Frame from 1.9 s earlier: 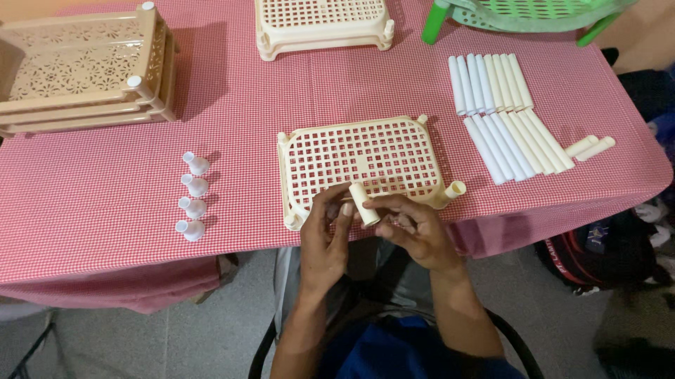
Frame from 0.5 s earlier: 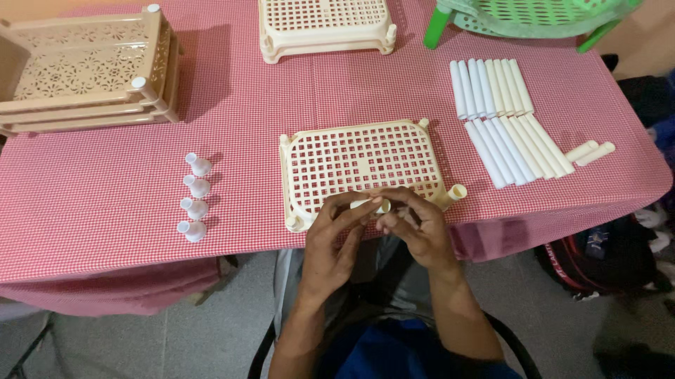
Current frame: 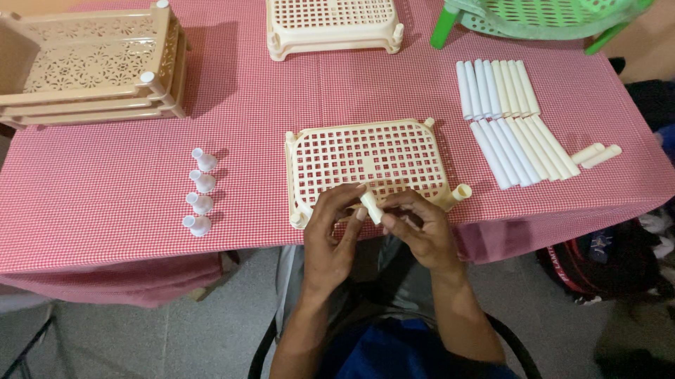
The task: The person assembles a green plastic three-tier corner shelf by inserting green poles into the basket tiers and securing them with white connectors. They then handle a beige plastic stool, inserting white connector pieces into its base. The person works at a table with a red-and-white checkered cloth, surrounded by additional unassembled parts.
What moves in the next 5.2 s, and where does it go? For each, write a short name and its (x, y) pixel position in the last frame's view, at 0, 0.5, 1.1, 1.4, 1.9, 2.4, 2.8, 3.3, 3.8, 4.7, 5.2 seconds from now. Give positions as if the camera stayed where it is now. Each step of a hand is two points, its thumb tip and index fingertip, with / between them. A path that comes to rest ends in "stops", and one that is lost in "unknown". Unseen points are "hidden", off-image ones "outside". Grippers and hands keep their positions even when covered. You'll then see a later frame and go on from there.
short cream plastic tube: (370, 205) (364, 202) (345, 202) (311, 205) (284, 207) (285, 202) (294, 206) (294, 208) stops
left hand: (364, 211)/(364, 188) (367, 215)/(358, 187) (346, 218)/(335, 187) (312, 219)/(303, 194) (287, 219)/(279, 196) (290, 216)/(281, 189) (297, 219)/(287, 199) (297, 226)/(288, 203) (297, 227)/(285, 205) (298, 235)/(286, 223) (385, 228)/(381, 200)
right hand: (385, 221)/(381, 206) (373, 224)/(377, 197) (353, 223)/(355, 191) (332, 216)/(323, 195) (295, 218)/(287, 192) (291, 214)/(286, 188) (296, 219)/(294, 191) (292, 219)/(295, 197) (290, 221)/(293, 204) (328, 231)/(326, 201) (421, 202)/(435, 181)

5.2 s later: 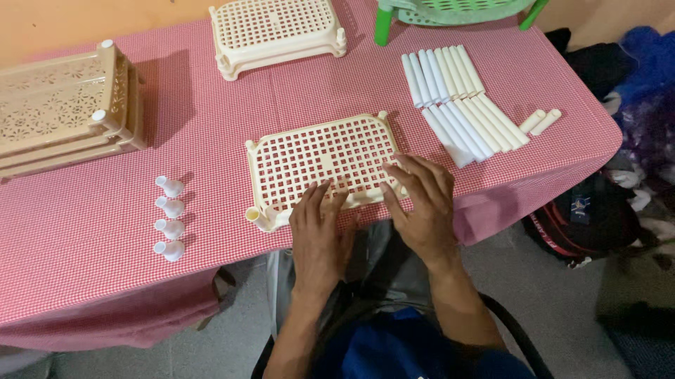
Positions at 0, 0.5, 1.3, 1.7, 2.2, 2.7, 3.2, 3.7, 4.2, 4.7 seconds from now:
cream perforated plastic tray: (326, 164) (331, 153) (342, 146) (335, 143) (329, 149) (321, 151) (314, 147) (326, 147) (329, 144) (332, 150)
short cream plastic tube: (258, 218) (250, 179) (267, 117) (265, 102) (303, 78) (313, 78) (326, 75) (386, 94) (385, 88) (388, 94)
left hand: (351, 220)/(340, 193) (340, 207)/(335, 184) (375, 233)/(337, 199) (334, 224)/(317, 200) (278, 209)/(256, 195) (347, 231)/(315, 199) (309, 228)/(305, 201) (273, 208)/(272, 184) (281, 205)/(272, 184) (408, 173)/(409, 147)
right hand: (381, 189)/(388, 166) (391, 199)/(397, 183) (408, 173)/(419, 151) (407, 186)/(408, 173) (355, 231)/(354, 213) (373, 172)/(372, 153) (351, 184)/(354, 168) (334, 196)/(339, 187) (340, 197)/(350, 179) (475, 154)/(491, 139)

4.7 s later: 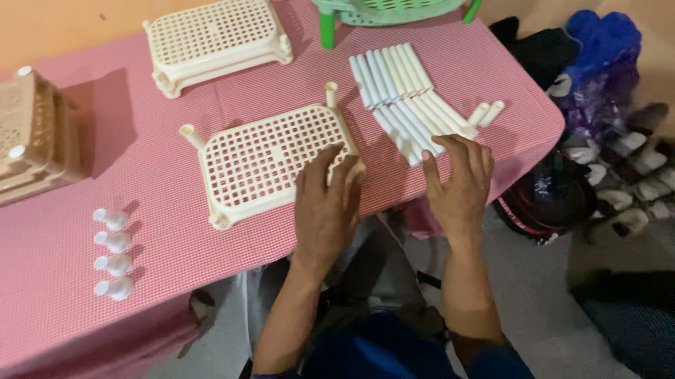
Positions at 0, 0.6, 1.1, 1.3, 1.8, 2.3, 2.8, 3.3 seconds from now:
short cream plastic tube: (491, 114) (521, 115) (526, 108) (544, 110) (431, 149) (371, 167) (367, 168) (366, 172)
left hand: (357, 180)/(353, 155) (505, 116)/(509, 91) (524, 119)/(527, 93) (522, 127)/(535, 97) (430, 165)/(426, 136) (363, 179)/(364, 156) (359, 180)/(368, 157) (365, 185)/(359, 159)
right hand: (423, 154)/(436, 139) (521, 117)/(529, 93) (527, 117)/(536, 91) (547, 114)/(558, 91) (433, 156)/(438, 127) (377, 177)/(376, 156) (376, 180)/(377, 156) (375, 187)/(379, 156)

